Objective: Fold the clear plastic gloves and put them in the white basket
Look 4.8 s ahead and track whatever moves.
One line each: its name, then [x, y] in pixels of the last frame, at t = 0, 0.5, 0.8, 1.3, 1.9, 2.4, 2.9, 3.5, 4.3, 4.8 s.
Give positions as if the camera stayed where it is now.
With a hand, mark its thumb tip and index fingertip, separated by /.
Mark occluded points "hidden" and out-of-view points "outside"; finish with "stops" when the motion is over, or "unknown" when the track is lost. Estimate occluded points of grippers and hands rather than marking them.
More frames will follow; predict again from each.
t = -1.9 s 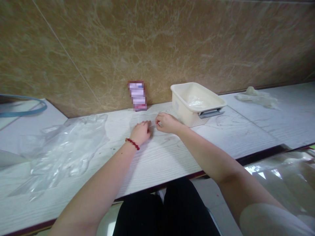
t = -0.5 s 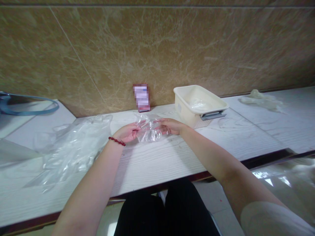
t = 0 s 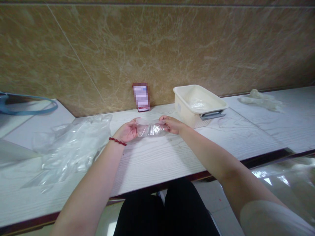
clear plastic glove: [151, 128] [152, 125] [152, 125] [151, 136] [153, 126] [151, 125] [151, 129] [153, 126] [167, 104] hidden
left hand: [138, 124]/[141, 119] [143, 128]/[145, 123] [147, 128]/[146, 124] [148, 138]/[151, 131] [152, 127]/[149, 126] [147, 124]/[145, 121] [145, 122]/[146, 124] [151, 126]/[151, 123] [149, 124]/[147, 118] [150, 126]/[151, 122]
right hand: [160, 122]/[161, 121] [162, 123]/[163, 121] [159, 117]/[157, 116] [154, 133]/[153, 134] [152, 124]/[153, 125] [156, 122]/[155, 121] [158, 123]/[157, 123] [152, 127]/[153, 126] [173, 101]/[173, 102] unknown

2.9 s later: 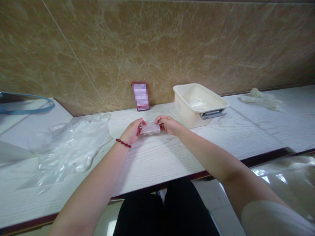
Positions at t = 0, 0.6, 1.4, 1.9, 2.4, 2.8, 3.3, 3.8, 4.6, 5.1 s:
clear plastic glove: [150, 128] [153, 125] [167, 103] hidden hidden hidden hidden hidden hidden hidden
left hand: [144, 121]/[145, 124] [151, 126]/[151, 122] [148, 124]/[147, 117] [150, 125]/[150, 121] [151, 127]/[152, 123] [153, 132]/[155, 130] [152, 135]/[155, 132] [152, 137]/[155, 133] [84, 165]/[88, 160] [89, 144]/[83, 142]
right hand: [158, 122]/[157, 122] [151, 126]/[153, 126] [173, 100]/[173, 101] unknown

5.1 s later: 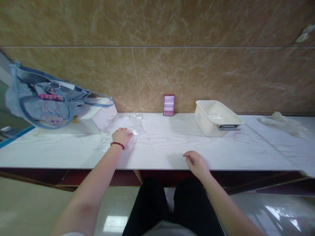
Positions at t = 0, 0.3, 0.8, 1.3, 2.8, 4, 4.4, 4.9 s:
clear plastic glove: [124, 133] [124, 134] [114, 128] [137, 137] [156, 143] [172, 117] [176, 133] [172, 139]
left hand: [132, 133]/[128, 131] [127, 124]/[126, 126] [115, 109]/[116, 110] [157, 141]/[157, 141] [154, 131]/[152, 124] [164, 108]/[163, 107] [165, 142]/[166, 142] [156, 134]/[154, 133]
right hand: [188, 157]/[184, 157] [189, 158]/[184, 158] [189, 154]/[184, 154] [160, 141]/[160, 140] [169, 132]/[171, 132] [182, 113]/[182, 112] [185, 142]/[182, 142] [188, 151]/[183, 150]

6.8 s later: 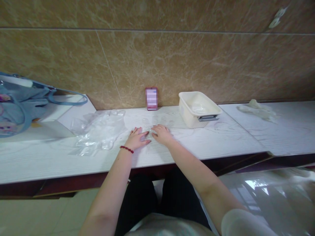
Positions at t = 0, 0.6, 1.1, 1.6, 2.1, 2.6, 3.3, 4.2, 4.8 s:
clear plastic glove: [151, 132] [152, 133] [159, 130] [162, 132] [162, 132] [162, 134] [160, 133] stops
left hand: [150, 142]/[148, 132] [146, 155]/[144, 135] [149, 133]/[148, 127] [163, 119]/[162, 119] [163, 119]/[162, 118] [160, 127]/[162, 124] [155, 128]/[157, 129] [142, 152]/[143, 147] [154, 127]/[154, 125]
right hand: [153, 134]/[152, 129] [152, 137]/[152, 129] [173, 124]/[176, 123] [167, 121]/[168, 120] [168, 128]/[168, 123] [168, 129]/[166, 124] [169, 130]/[165, 129] stops

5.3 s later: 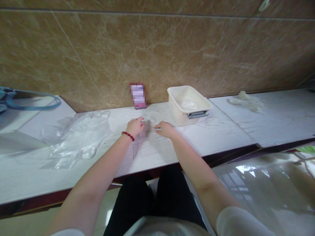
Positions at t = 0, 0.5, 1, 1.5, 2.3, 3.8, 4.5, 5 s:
clear plastic glove: [148, 133] [148, 133] [150, 133] [149, 134] [146, 136] [144, 123] [145, 124] [144, 127]
left hand: [143, 124]/[144, 119] [143, 125]/[142, 121] [151, 135]/[152, 127] [150, 134]/[151, 127] [134, 155]/[137, 155] [136, 120]/[136, 122] [137, 120]/[135, 116] [135, 124]/[135, 125]
right hand: [156, 131]/[154, 128] [156, 131]/[154, 128] [157, 128]/[153, 123] [157, 127]/[151, 121] [161, 156]/[158, 148] [154, 120]/[154, 121] [154, 119]/[154, 119] [154, 120]/[156, 118]

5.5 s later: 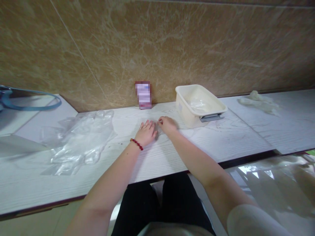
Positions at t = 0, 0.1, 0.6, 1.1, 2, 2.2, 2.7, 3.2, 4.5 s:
clear plastic glove: [154, 126] [154, 126] [154, 125] [151, 128] [153, 126] [153, 126] [150, 127] [150, 125] [152, 119]
left hand: [157, 132]/[155, 124] [156, 133]/[155, 125] [156, 134]/[156, 125] [151, 136]/[145, 126] [156, 139]/[155, 128] [153, 135]/[155, 127] [146, 124]/[152, 123] [144, 126]/[149, 120] [148, 123]/[145, 121]
right hand: [159, 122]/[159, 121] [160, 121]/[159, 121] [153, 128]/[151, 123] [155, 128]/[156, 120] [164, 131]/[161, 131] [161, 130]/[158, 130] [157, 122]/[156, 124] [158, 123]/[156, 121] [160, 114]/[158, 118]

